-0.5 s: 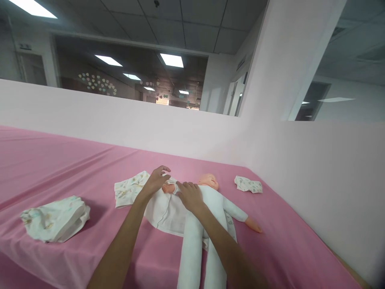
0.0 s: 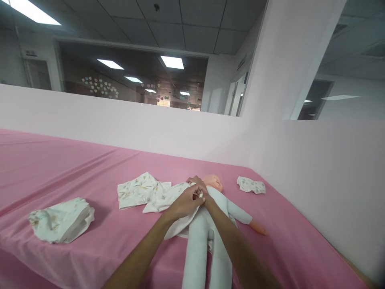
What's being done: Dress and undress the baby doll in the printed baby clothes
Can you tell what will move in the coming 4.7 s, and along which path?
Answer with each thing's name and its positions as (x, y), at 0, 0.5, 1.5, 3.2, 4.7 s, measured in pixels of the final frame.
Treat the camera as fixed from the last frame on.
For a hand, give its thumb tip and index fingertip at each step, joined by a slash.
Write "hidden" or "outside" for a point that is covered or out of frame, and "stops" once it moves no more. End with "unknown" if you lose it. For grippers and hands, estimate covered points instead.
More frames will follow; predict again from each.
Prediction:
baby doll with white cloth body: (210, 211) (209, 212) (208, 210) (201, 212) (203, 212)
printed long-sleeved baby shirt: (176, 202) (182, 205) (186, 198) hidden hidden

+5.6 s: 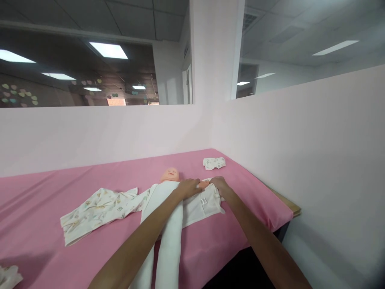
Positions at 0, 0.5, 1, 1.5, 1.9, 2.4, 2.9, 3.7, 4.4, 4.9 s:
printed long-sleeved baby shirt: (200, 205) (199, 206) (194, 205) (191, 202) (194, 201) (159, 210) (160, 210) (165, 210) (165, 202) (165, 209)
right hand: (210, 174)/(210, 176) (207, 181)/(209, 181) (196, 190)/(193, 186) (207, 201)/(202, 199) (214, 205)/(207, 206) (186, 207)/(181, 204) (191, 190)/(187, 192) unknown

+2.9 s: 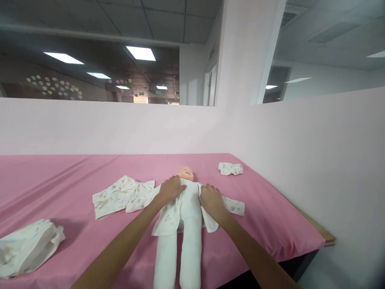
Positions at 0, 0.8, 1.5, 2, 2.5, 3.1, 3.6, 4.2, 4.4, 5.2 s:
printed long-sleeved baby shirt: (175, 206) (179, 206) (181, 199) (179, 206) (180, 206) (180, 206) stops
left hand: (184, 185)/(181, 182) (179, 181)/(179, 182) (179, 182)/(180, 182) (177, 181)/(177, 180) (175, 180)/(175, 182) (173, 179)/(174, 178) (177, 181)/(178, 181) (177, 183)/(177, 184) (176, 184)/(177, 184) (177, 179)/(178, 186)

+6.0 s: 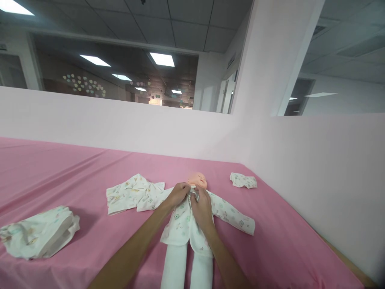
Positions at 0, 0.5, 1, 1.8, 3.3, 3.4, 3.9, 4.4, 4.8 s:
left hand: (191, 186)/(189, 192) (195, 194)/(195, 192) (187, 193)/(190, 191) (187, 192)/(190, 192) (193, 199)/(194, 201) (193, 199)/(193, 202) (192, 199)/(192, 202) (193, 196)/(194, 201) (193, 194)/(193, 200)
right hand: (194, 193)/(191, 187) (201, 196)/(197, 196) (202, 199)/(199, 200) (202, 201)/(198, 200) (199, 201)/(195, 199) (199, 201)/(195, 199) (197, 203)/(194, 198) stops

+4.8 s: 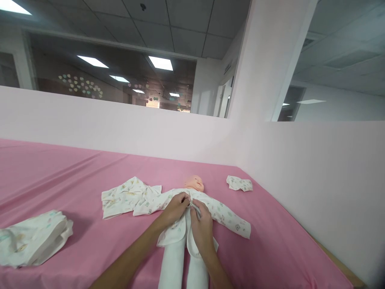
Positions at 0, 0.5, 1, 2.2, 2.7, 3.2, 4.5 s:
printed long-sleeved baby shirt: (186, 218) (188, 210) stops
left hand: (190, 197)/(190, 203) (186, 210)/(188, 208) (178, 218)/(178, 222) (180, 208)/(183, 209) (188, 219)/(190, 222) (189, 218)/(194, 217) (187, 221)/(190, 226)
right hand: (194, 207)/(191, 199) (193, 215)/(196, 207) (191, 222)/(192, 219) (195, 225)/(195, 226) (200, 223)/(198, 221) (199, 222)/(196, 221) (194, 227)/(189, 219)

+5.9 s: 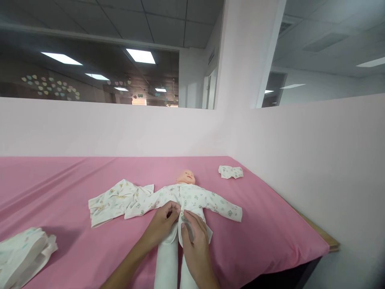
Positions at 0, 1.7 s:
printed long-sleeved baby shirt: (183, 202) (173, 207)

